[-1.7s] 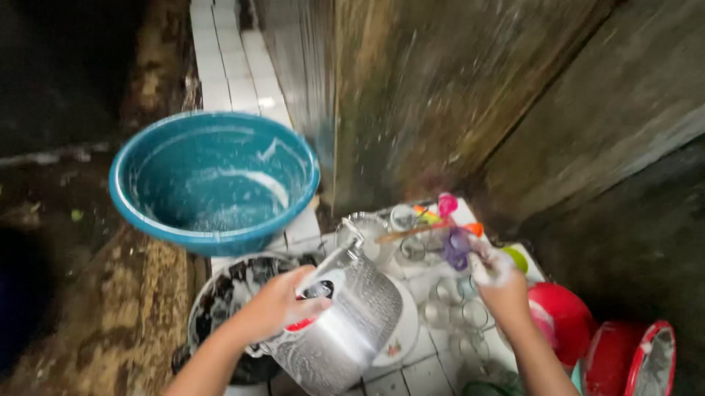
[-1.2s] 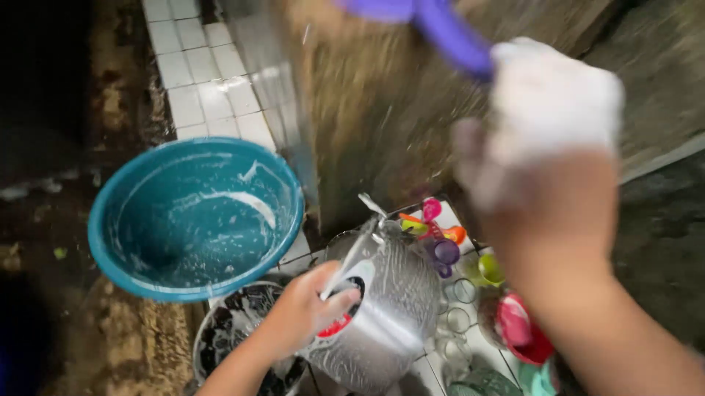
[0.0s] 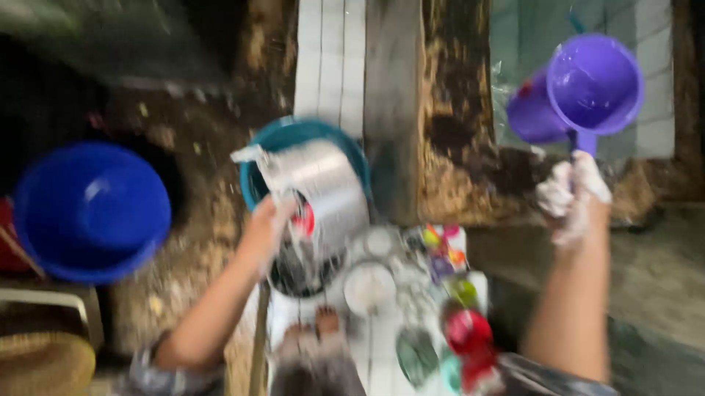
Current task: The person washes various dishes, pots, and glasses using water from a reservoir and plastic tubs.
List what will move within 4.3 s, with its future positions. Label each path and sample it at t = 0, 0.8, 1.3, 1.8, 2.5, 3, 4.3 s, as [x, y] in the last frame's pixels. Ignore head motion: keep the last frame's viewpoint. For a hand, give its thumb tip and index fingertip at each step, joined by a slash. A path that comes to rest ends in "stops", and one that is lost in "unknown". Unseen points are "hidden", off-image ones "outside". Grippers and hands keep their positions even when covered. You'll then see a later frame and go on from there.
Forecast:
aluminium pot with handles: [314, 201] [319, 163] [334, 150] [327, 163] [338, 163] [339, 165] [318, 168]
purple water dipper: [578, 93] [424, 148] [427, 169] [421, 156] [562, 58] [536, 75] [357, 117]
left hand: [293, 201]/[302, 197] [324, 171]/[327, 171] [336, 158]/[339, 159] [326, 175]/[324, 176] [283, 174]/[300, 180] [286, 186]/[301, 175] [310, 215]/[315, 212]
right hand: [579, 157]/[570, 175] [344, 143]/[337, 146] [352, 146]/[348, 142] [351, 155]/[354, 163] [476, 129]/[488, 147] [549, 126]/[533, 141] [352, 195]/[359, 186]

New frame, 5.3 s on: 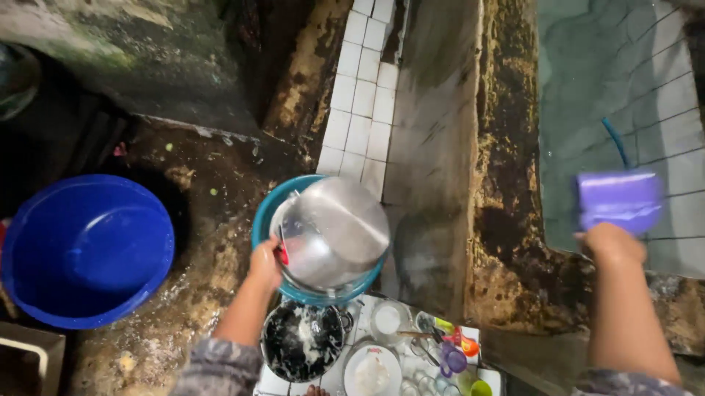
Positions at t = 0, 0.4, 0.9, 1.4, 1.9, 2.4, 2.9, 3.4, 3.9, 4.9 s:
aluminium pot with handles: [332, 234] [351, 236] [358, 221] [356, 235] [343, 279] [361, 268] [329, 245] [318, 199] [286, 237] [315, 249]
purple water dipper: [619, 201] [608, 182] [526, 210] [512, 262] [488, 231] [635, 150] [561, 186] [422, 247] [387, 251] [399, 237]
left hand: [276, 232]/[285, 241] [356, 254]/[353, 234] [376, 278]/[378, 278] [381, 274]/[383, 273] [375, 254]/[374, 258] [303, 253]/[308, 257] [352, 275]/[349, 259] [353, 251]/[352, 252] [296, 278]/[295, 285] [315, 259]/[325, 249]
right hand: [572, 228]/[593, 243] [624, 242]/[603, 254] [429, 229]/[421, 228] [417, 224]/[412, 222] [409, 247]/[417, 241] [550, 211]/[559, 226] [568, 231]/[566, 241] [451, 350]/[450, 332] [379, 328]/[387, 320] [400, 341]/[401, 333]

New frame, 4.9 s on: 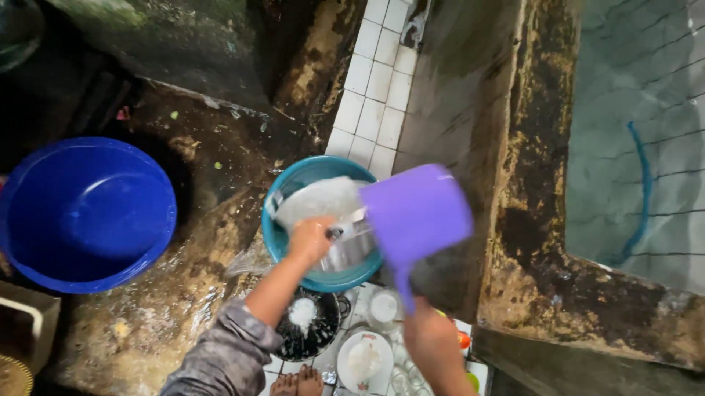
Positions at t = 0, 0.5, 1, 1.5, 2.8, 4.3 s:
aluminium pot with handles: [327, 223] [345, 188] [326, 206] [350, 219] [341, 234] outside
purple water dipper: [415, 215] [599, 187] [596, 187] [517, 226] [478, 223] [254, 308]
left hand: [327, 233]/[338, 224] [286, 210]/[303, 199] [356, 261]/[354, 256] [358, 278]/[358, 281] [366, 251]/[366, 250] [163, 395]/[170, 384]
right hand: [411, 317]/[412, 310] [579, 215]/[587, 222] [587, 249]/[573, 260] [416, 227]/[413, 222] [402, 266]/[410, 268] [318, 339]/[312, 335]

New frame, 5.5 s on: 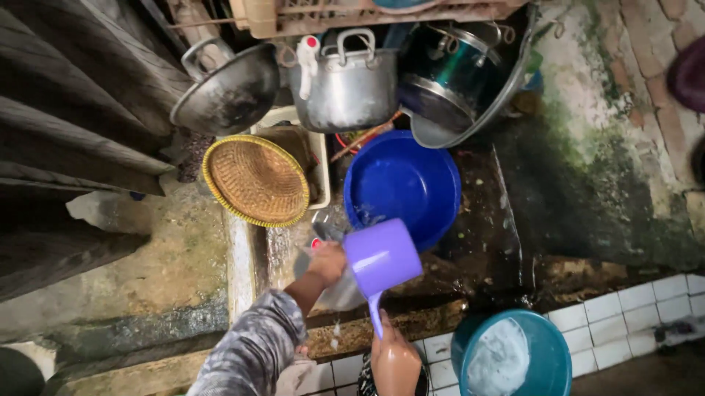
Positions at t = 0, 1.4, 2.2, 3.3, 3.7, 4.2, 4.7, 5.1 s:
aluminium pot with handles: [331, 273] [232, 114] [159, 51] hidden hidden hidden hidden hidden
purple water dipper: [381, 257] [460, 255] [469, 280] outside stops
left hand: [340, 262]/[340, 259] [172, 83]/[172, 81] [199, 121]/[181, 102] outside outside outside outside outside
right hand: [378, 332]/[384, 310] [403, 298]/[408, 292] [417, 322]/[424, 316] outside outside outside outside outside

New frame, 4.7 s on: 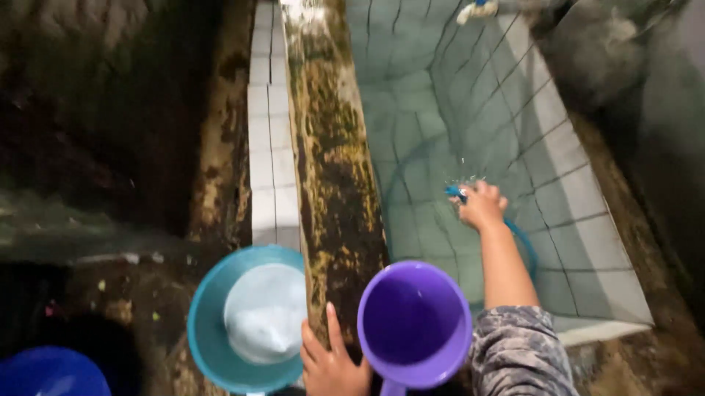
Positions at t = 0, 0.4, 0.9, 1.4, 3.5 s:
blue hose: [523, 242] [504, 274] [542, 380] [597, 373] [583, 329]
left hand: [371, 336]/[326, 304] [361, 335]/[318, 302] [356, 312]/[312, 283] outside outside
right hand: [452, 205]/[464, 185] [440, 273]/[445, 260] outside outside outside

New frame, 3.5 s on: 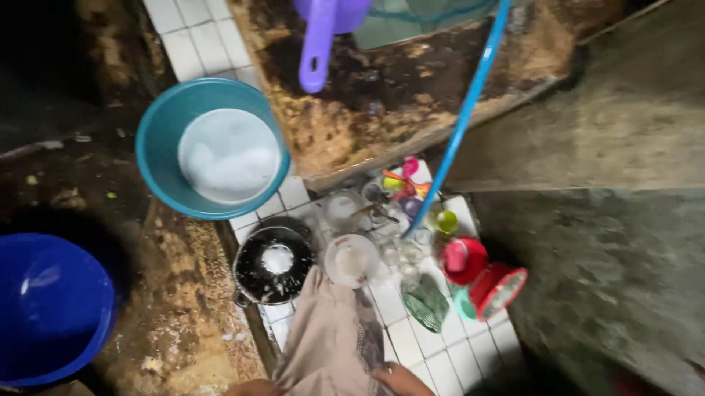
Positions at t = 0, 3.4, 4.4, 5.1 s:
teal plastic basin: [214, 148] [180, 140] [337, 183] [344, 188]
blue hose: [468, 110] [468, 110] [468, 110] [364, 42]
left hand: [287, 363]/[284, 374] [115, 204]/[127, 201] [259, 191]/[273, 194] [270, 179]/[285, 182]
right hand: [376, 366]/[377, 367] [352, 243]/[344, 236] [428, 141]/[428, 140] [343, 113]/[344, 109]

